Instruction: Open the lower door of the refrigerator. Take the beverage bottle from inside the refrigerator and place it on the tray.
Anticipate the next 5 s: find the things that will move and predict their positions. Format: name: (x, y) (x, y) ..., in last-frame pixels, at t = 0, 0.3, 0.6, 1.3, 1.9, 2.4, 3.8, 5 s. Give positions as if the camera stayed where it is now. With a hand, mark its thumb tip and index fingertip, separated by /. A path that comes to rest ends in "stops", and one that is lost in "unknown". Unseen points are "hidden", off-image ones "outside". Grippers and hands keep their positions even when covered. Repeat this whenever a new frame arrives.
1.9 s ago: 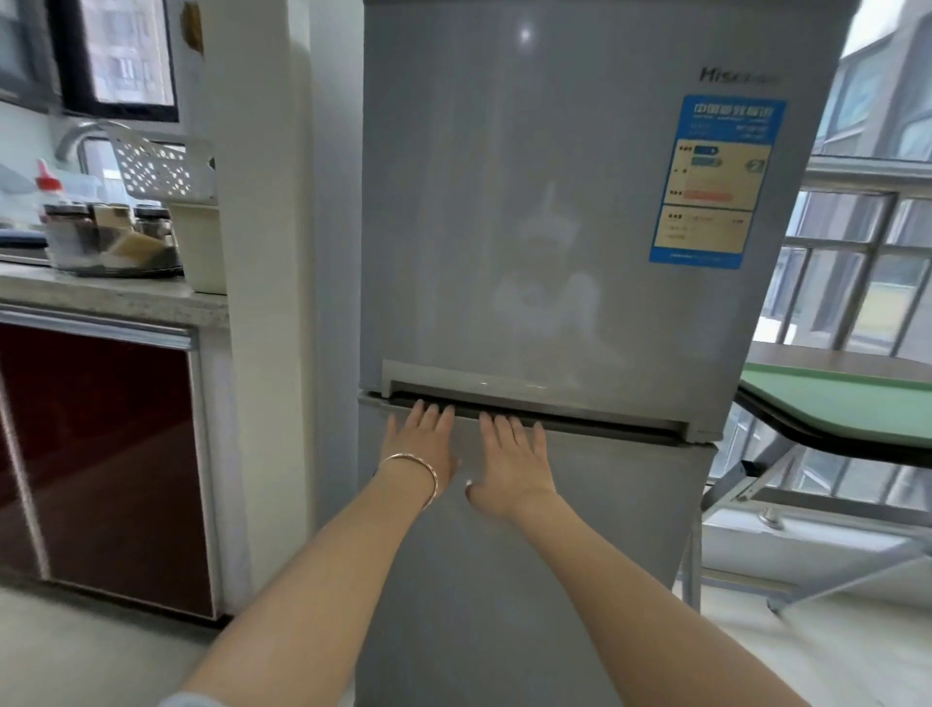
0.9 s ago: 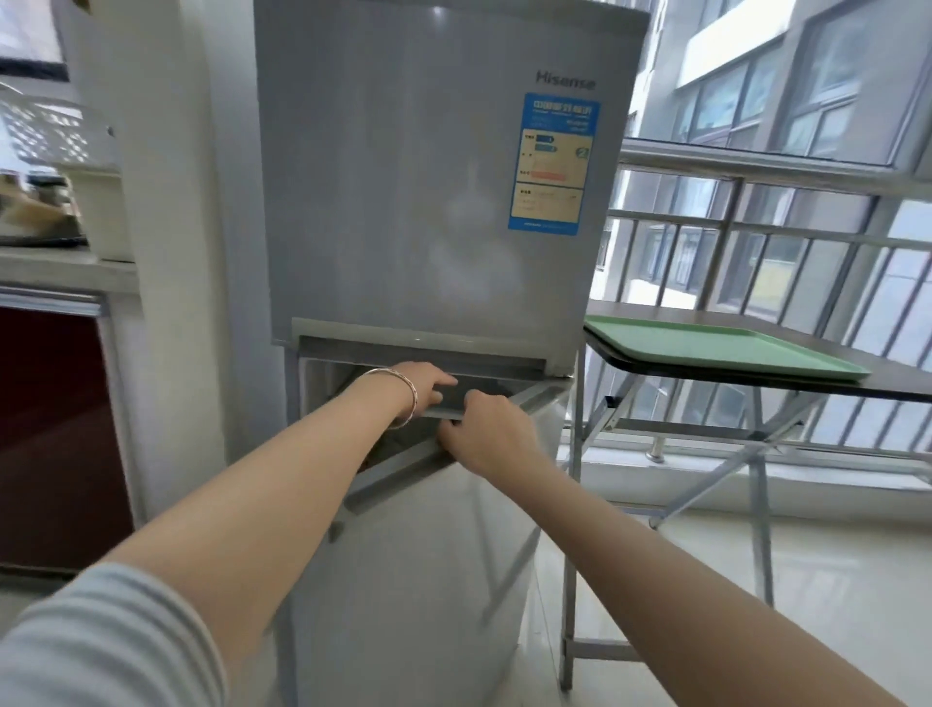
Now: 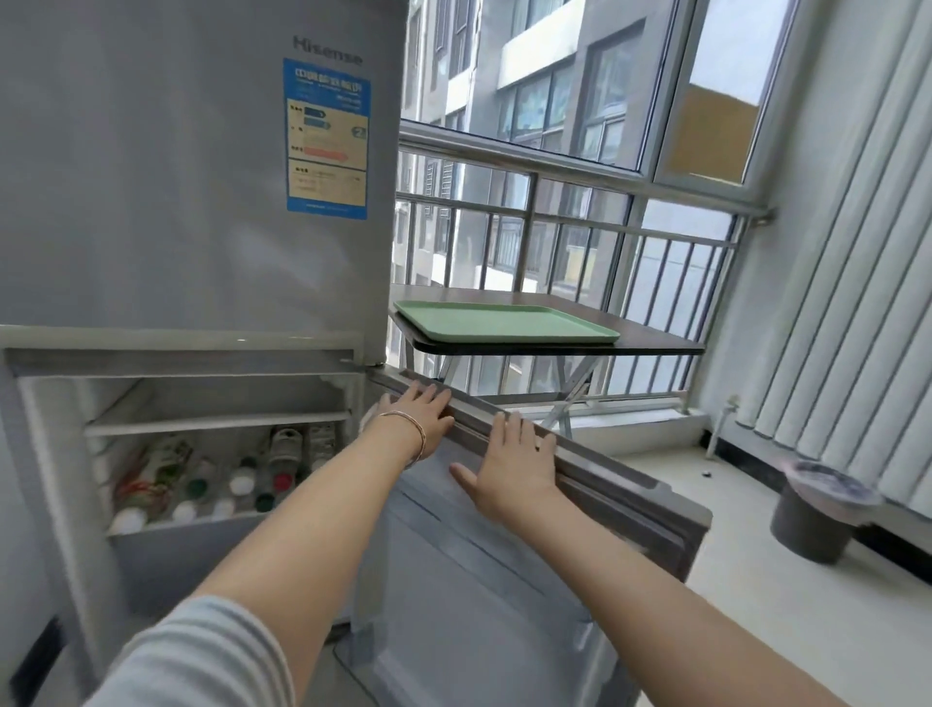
grey lower refrigerator door: (502, 583) (517, 581) (534, 541) stops
pale drink bottle with yellow cartoon label: (322, 446) (322, 446) (322, 446) (322, 446) (314, 448) (299, 452) (435, 268) (429, 264)
left hand: (446, 417)/(447, 388) (456, 422)/(455, 387) (365, 398)/(351, 418) (276, 471)/(281, 474) (273, 478)/(282, 467) (280, 458)/(287, 433) (458, 255)/(428, 231) (284, 440)/(289, 447)
right hand: (455, 461)/(505, 411) (469, 451)/(517, 408) (386, 416)/(392, 418) (308, 483)/(321, 455) (306, 474)/(327, 461) (285, 439)/(288, 411) (430, 304)/(421, 287) (290, 441)/(293, 432)

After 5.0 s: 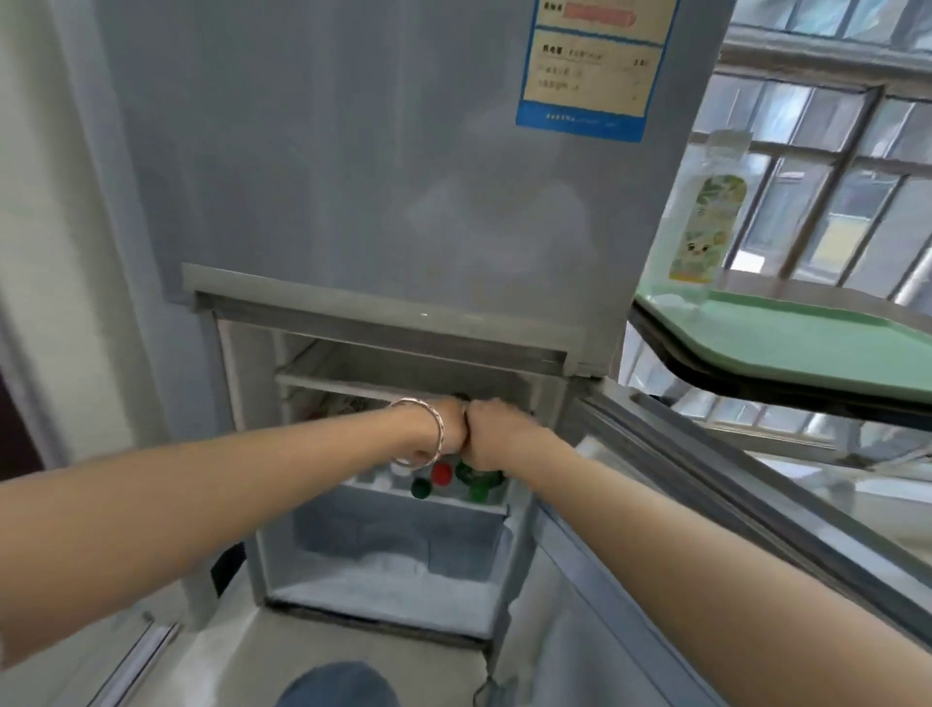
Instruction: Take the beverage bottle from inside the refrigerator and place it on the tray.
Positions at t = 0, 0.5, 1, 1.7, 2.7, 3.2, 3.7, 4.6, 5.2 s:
red-capped water bottle: (444, 464) (441, 447) (437, 430) (551, 367) (779, 218) stops

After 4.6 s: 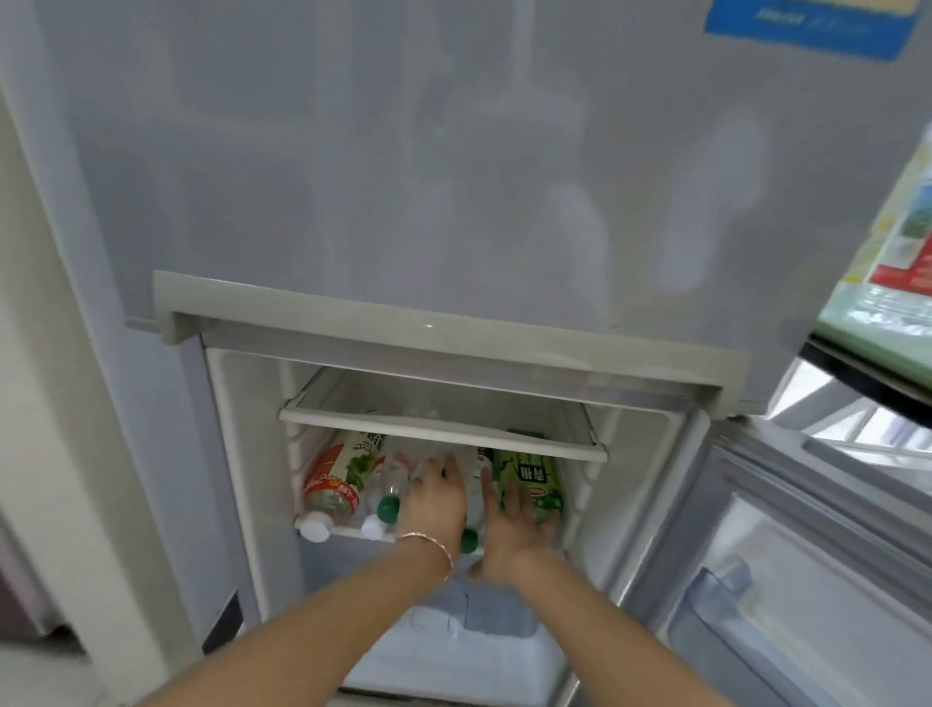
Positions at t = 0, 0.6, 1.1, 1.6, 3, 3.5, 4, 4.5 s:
pale tea bottle with white cap and green neck seal: (437, 469) (551, 539) outside outside outside stops
clear ribbed bottle with green cap: (395, 485) (395, 485) (395, 485) (395, 485) (395, 485) (392, 476) (391, 471) (453, 496)
left hand: (434, 560)/(436, 506) (626, 425)/(567, 391) outside outside (530, 463)/(502, 518) (409, 496)/(381, 484) (405, 492)/(393, 505) (459, 486)/(419, 462)
right hand: (471, 573)/(489, 467) (498, 554)/(503, 474) outside outside (509, 483)/(520, 479) (413, 555)/(424, 456) (423, 547)/(437, 451) (466, 554)/(452, 486)

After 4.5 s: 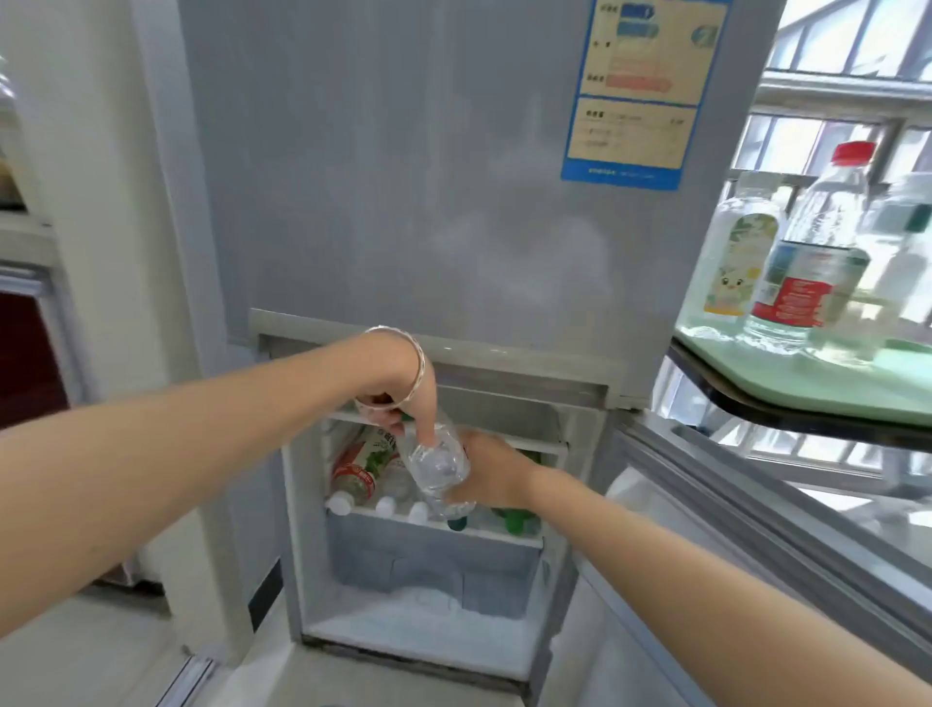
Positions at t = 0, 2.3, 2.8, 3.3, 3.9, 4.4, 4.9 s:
clear ribbed bottle with green cap: (434, 464) outside stops
large green grape tea bottle: (363, 464) (363, 464) (363, 464) (362, 463) (334, 471) (355, 501) (635, 325)
right hand: (441, 504)/(437, 462) (578, 392)/(585, 415) unknown

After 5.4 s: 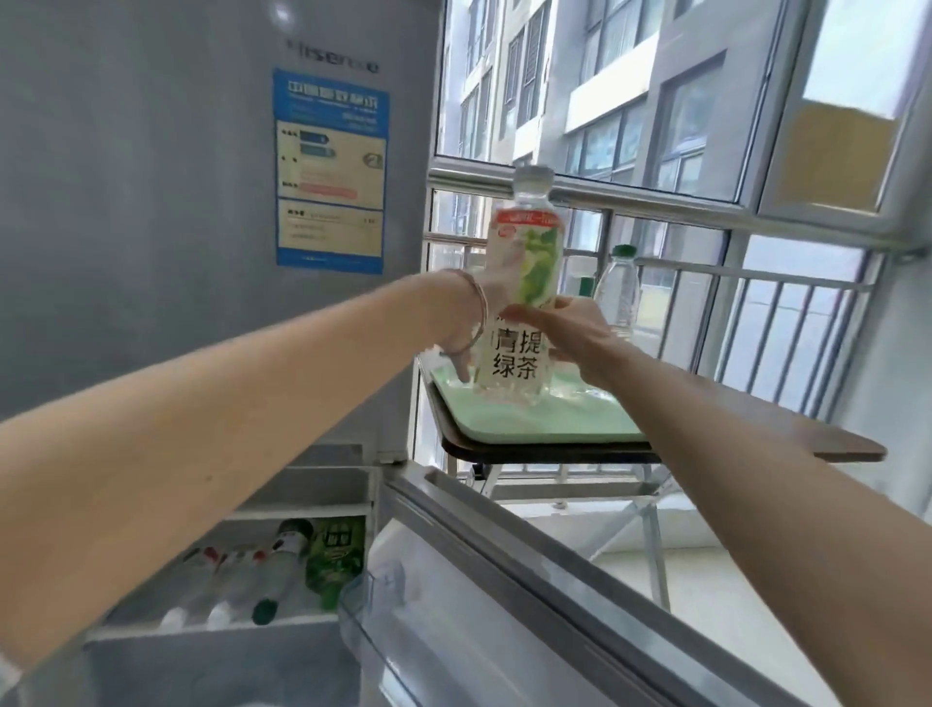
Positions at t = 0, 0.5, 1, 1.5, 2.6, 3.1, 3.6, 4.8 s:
large green grape tea bottle: (520, 292) (493, 311) stops
white-capped water bottle with red and white label: (192, 586) (192, 586) (192, 586) (191, 574) (143, 577) (444, 334) (564, 314) (543, 316)
left hand: (522, 309)/(489, 313) (495, 282)/(475, 315) (296, 430)/(298, 450) (183, 588)/(172, 595) (175, 463)/(127, 480) (522, 188)/(476, 185) (569, 347)/(565, 306) (236, 545)/(233, 554)
right hand: (501, 313)/(512, 315) (467, 322)/(510, 323) (284, 468)/(297, 457) (198, 639)/(221, 576) (113, 644)/(139, 583) (434, 390)/(427, 376) (551, 354)/(556, 348) (239, 534)/(251, 536)

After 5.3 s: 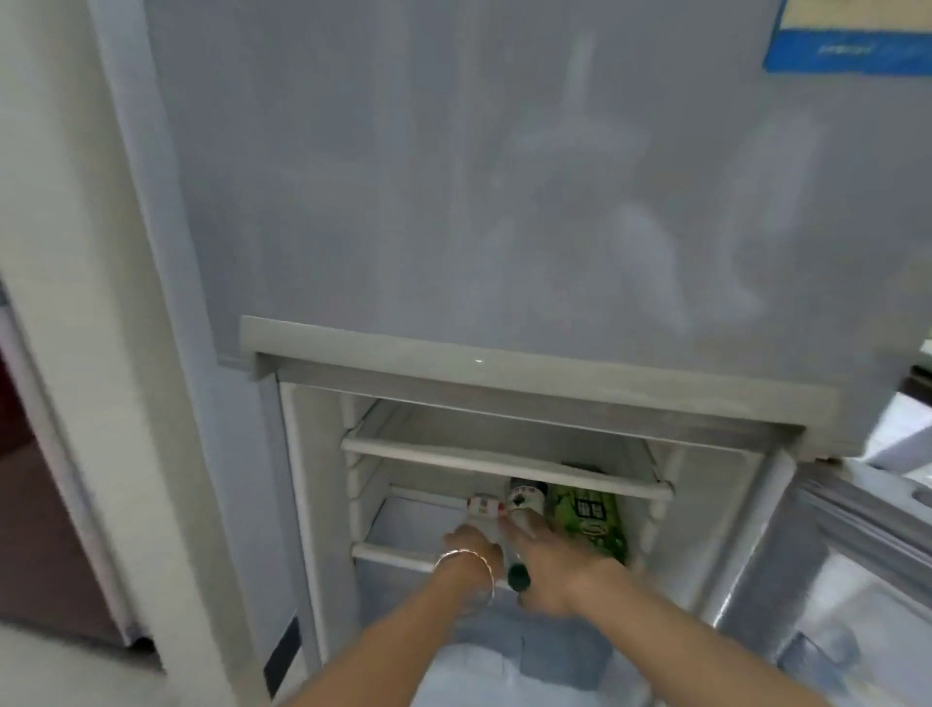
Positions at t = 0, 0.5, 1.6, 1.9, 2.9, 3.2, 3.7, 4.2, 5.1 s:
white-capped water bottle with red and white label: (484, 519) (477, 521) (868, 428) outside outside outside stops
water bottle with dark green cap and label: (524, 513) (524, 513) (524, 513) (524, 513) (524, 513) (524, 513) (524, 513) (526, 518) (513, 580)
left hand: (487, 546)/(472, 543) (480, 556)/(464, 552) outside unknown
right hand: (526, 594)/(496, 512) (513, 589)/(494, 512) (896, 627)/(794, 518) unknown

